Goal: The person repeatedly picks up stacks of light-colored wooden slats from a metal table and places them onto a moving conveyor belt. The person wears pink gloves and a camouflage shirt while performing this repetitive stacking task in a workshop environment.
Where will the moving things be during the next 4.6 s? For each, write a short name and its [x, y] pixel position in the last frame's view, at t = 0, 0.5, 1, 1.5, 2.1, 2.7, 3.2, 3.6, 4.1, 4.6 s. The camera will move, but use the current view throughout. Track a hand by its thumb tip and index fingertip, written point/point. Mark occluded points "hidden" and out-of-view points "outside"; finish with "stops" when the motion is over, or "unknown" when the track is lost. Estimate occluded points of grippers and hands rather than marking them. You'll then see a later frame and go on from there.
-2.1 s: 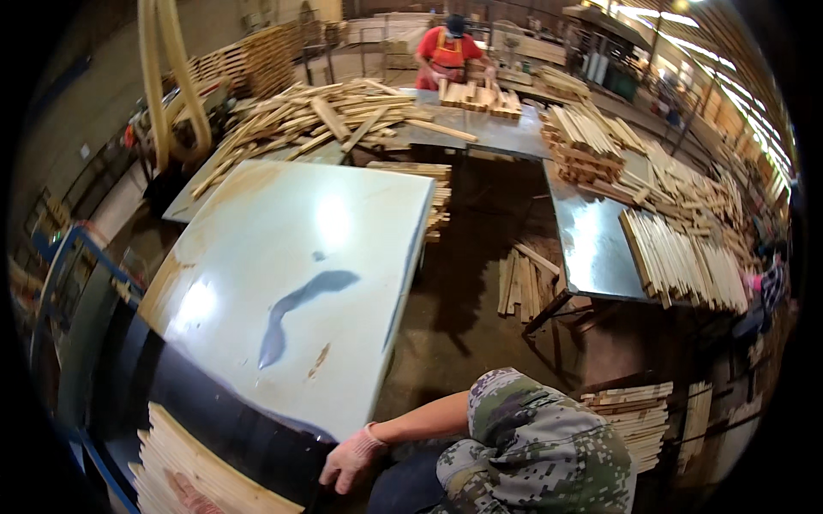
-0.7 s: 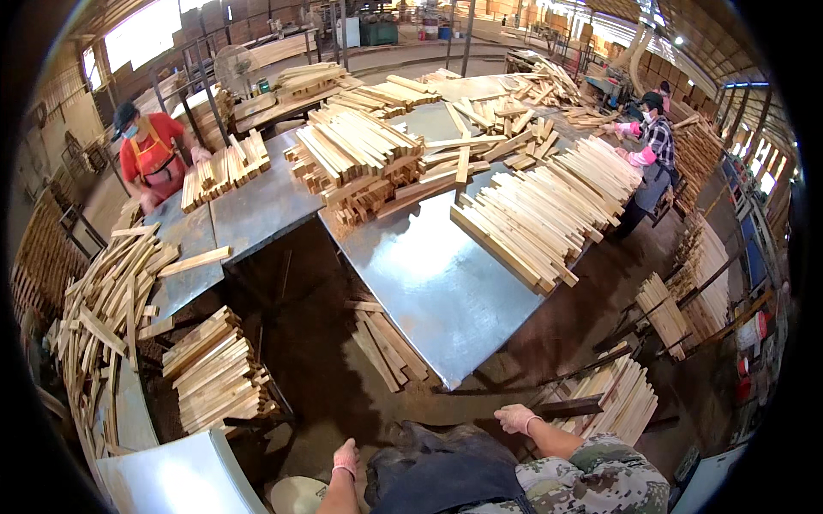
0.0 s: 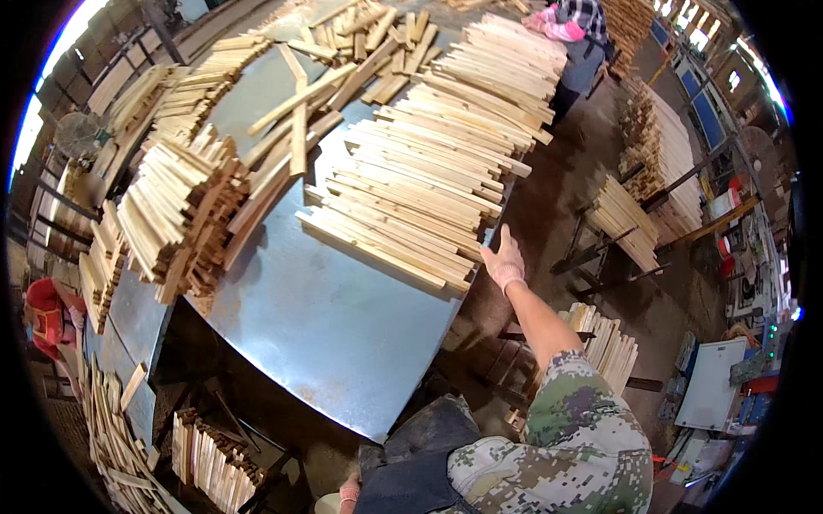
batch of long pale wooden slats: [401, 221] [402, 221] [380, 241] [375, 253] [380, 308] [267, 470] outside outside outside outside
left hand: [361, 473]/[362, 476] [338, 382]/[333, 381] [359, 304]/[341, 301] [344, 297]/[320, 297] [350, 352]/[344, 345] outside outside outside outside unknown
right hand: [484, 249]/[507, 226] [478, 189]/[495, 171] [471, 235]/[478, 223] [427, 210]/[432, 197] [433, 284]/[429, 273] [305, 446]/[285, 415] outside outside outside outside

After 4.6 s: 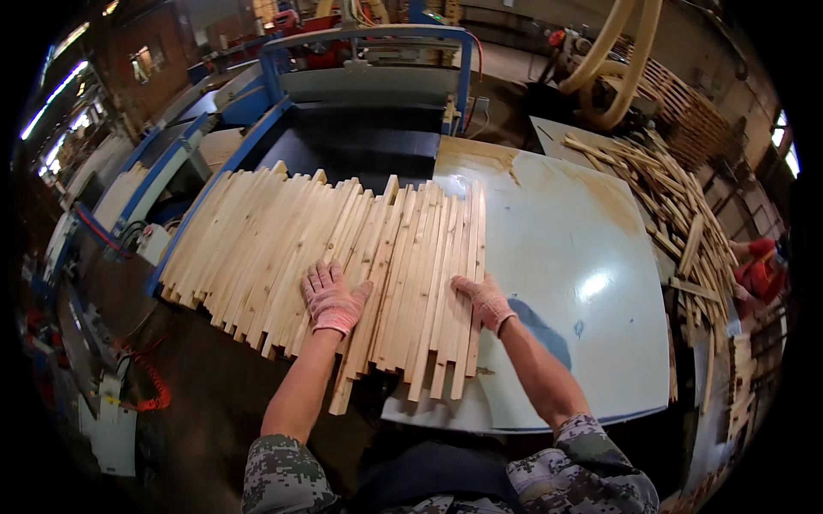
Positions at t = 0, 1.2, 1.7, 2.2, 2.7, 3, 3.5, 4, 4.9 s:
batch of long pale wooden slats: [409, 285] [374, 286] [375, 284] [392, 282] [396, 144] [396, 144] [396, 144] [396, 144] hidden
narrow bunch of pale wooden slats: [457, 289] [478, 291] [463, 299] [463, 299] [463, 299] [463, 299] [463, 299] [463, 299] hidden
left hand: [367, 284]/[331, 259] [392, 310]/[380, 274] [278, 285]/[266, 261] [166, 254]/[147, 244] [159, 252]/[147, 236] [187, 275]/[195, 260] [316, 418]/[320, 414] [317, 411]/[309, 413] [513, 437]/[499, 428]
right hand: [454, 279]/[464, 275] [443, 276]/[461, 245] [391, 367]/[422, 336] [405, 341]/[435, 318] [421, 374]/[441, 344] [429, 376]/[465, 356] [392, 441]/[422, 428] [422, 510]/[425, 511] outside

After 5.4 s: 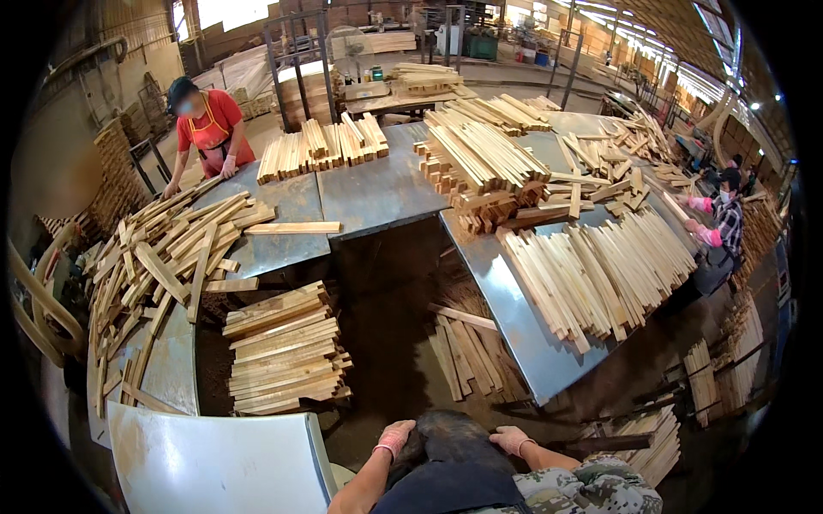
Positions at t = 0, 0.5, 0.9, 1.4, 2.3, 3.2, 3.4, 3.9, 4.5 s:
single wide wooden slat: [374, 131] [374, 131] [374, 131] [374, 131] [374, 126] [367, 121] [341, 121] [338, 149] [329, 148]
small bundle of wooden slats: [315, 139] [315, 139] [315, 139] [315, 139] [315, 139] [316, 139] [316, 138] [328, 162] [324, 165]
left hand: [414, 421]/[411, 423] [366, 394]/[360, 403] [350, 347]/[349, 359] [344, 253]/[344, 260] [340, 220]/[340, 230] [328, 152]/[307, 145] [327, 151]/[308, 145] [335, 172]/[320, 176] [343, 167]/[320, 182]
right hand: [491, 437]/[497, 430] [470, 358]/[475, 357] [436, 311]/[440, 314] [406, 254]/[412, 256] [379, 149]/[388, 138] [372, 141]/[376, 142] [348, 140]/[351, 141] [346, 165]/[351, 167] [341, 167]/[342, 167]

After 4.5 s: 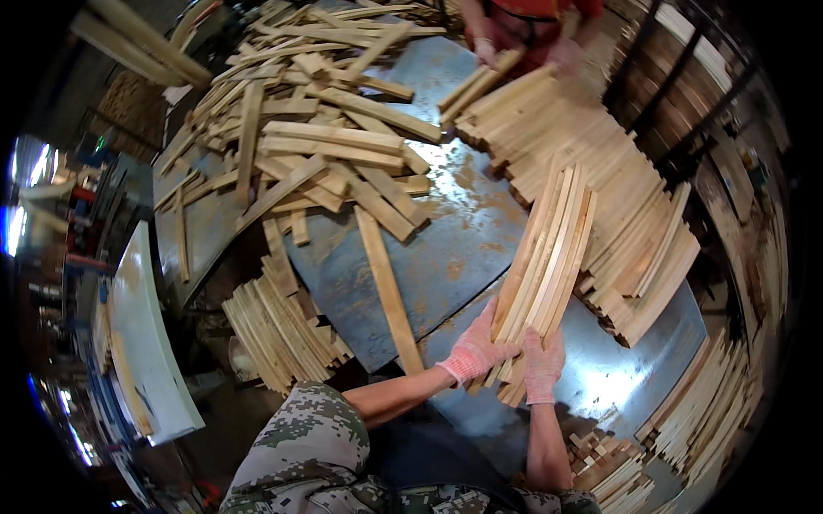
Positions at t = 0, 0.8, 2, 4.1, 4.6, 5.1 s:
single wide wooden slat: [572, 276] [266, 325] hidden hidden hidden hidden
small bundle of wooden slats: [540, 272] [262, 332] [289, 323] stops
few thin wooden strips: [662, 240] [662, 240] [662, 240] [644, 259] [637, 420] outside
left hand: [518, 349]/[490, 297] [289, 383]/[267, 371] [303, 349]/[300, 356] [382, 363]/[377, 370] [436, 351]/[440, 336] [455, 402]/[463, 386]
right hand: [529, 330]/[542, 316] [277, 369]/[296, 339] [325, 379]/[340, 375] [611, 296]/[613, 301] [555, 466]/[567, 442] outside

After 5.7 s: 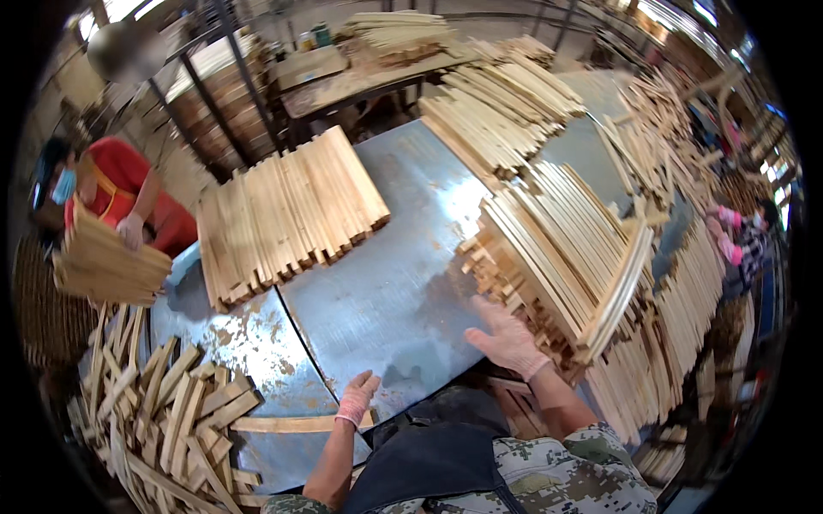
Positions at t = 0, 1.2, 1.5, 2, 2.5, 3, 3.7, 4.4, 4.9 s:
wide even batch of wooden slats: [291, 216] [318, 212] [321, 220] [372, 303] [399, 356] [407, 366] [423, 379] [388, 411] outside
left hand: [377, 377]/[370, 373] [311, 285]/[272, 277] [310, 297]/[277, 288] [374, 404]/[336, 396] [393, 452]/[357, 444] [357, 409]/[331, 405] [374, 416]/[360, 414] [379, 478]/[346, 472] outside
right hand: [470, 334]/[478, 296] [371, 189]/[389, 175] [373, 194]/[391, 189] [441, 284]/[462, 274] [476, 346]/[490, 336] [483, 342]/[493, 348] [488, 353]/[484, 356] [469, 365]/[458, 367] [370, 494]/[359, 486]

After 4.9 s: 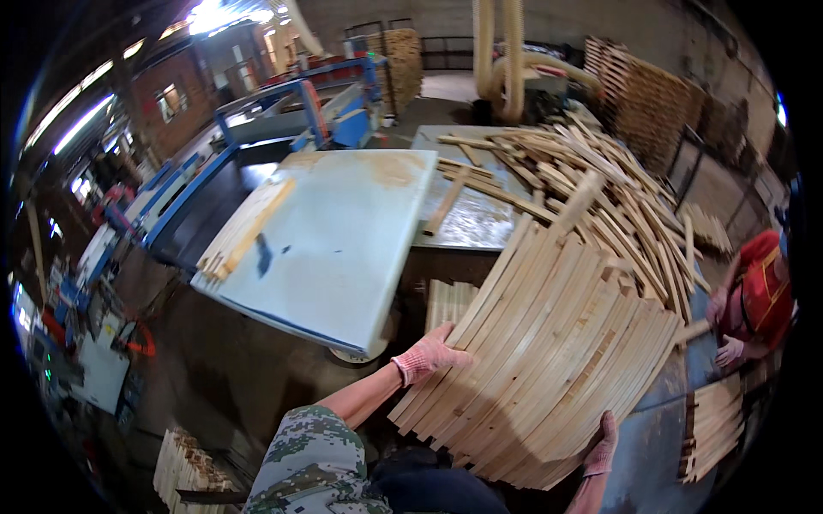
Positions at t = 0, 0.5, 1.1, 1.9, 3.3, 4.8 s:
narrow bunch of pale wooden slats: [244, 231] [244, 231] [244, 231] [221, 216] [179, 211] hidden
wide even batch of wooden slats: [540, 353] [340, 312] [330, 278] [262, 232] [208, 226] hidden
left hand: [471, 358]/[464, 329] [280, 308]/[287, 304] [287, 255]/[278, 241] [226, 215]/[219, 210] [184, 217]/[180, 214] [281, 356]/[279, 355]
right hand: [612, 414]/[603, 405] [423, 328]/[424, 332] [406, 285]/[408, 286] [318, 240]/[328, 241] [207, 219]/[224, 224] [237, 440]/[232, 438]

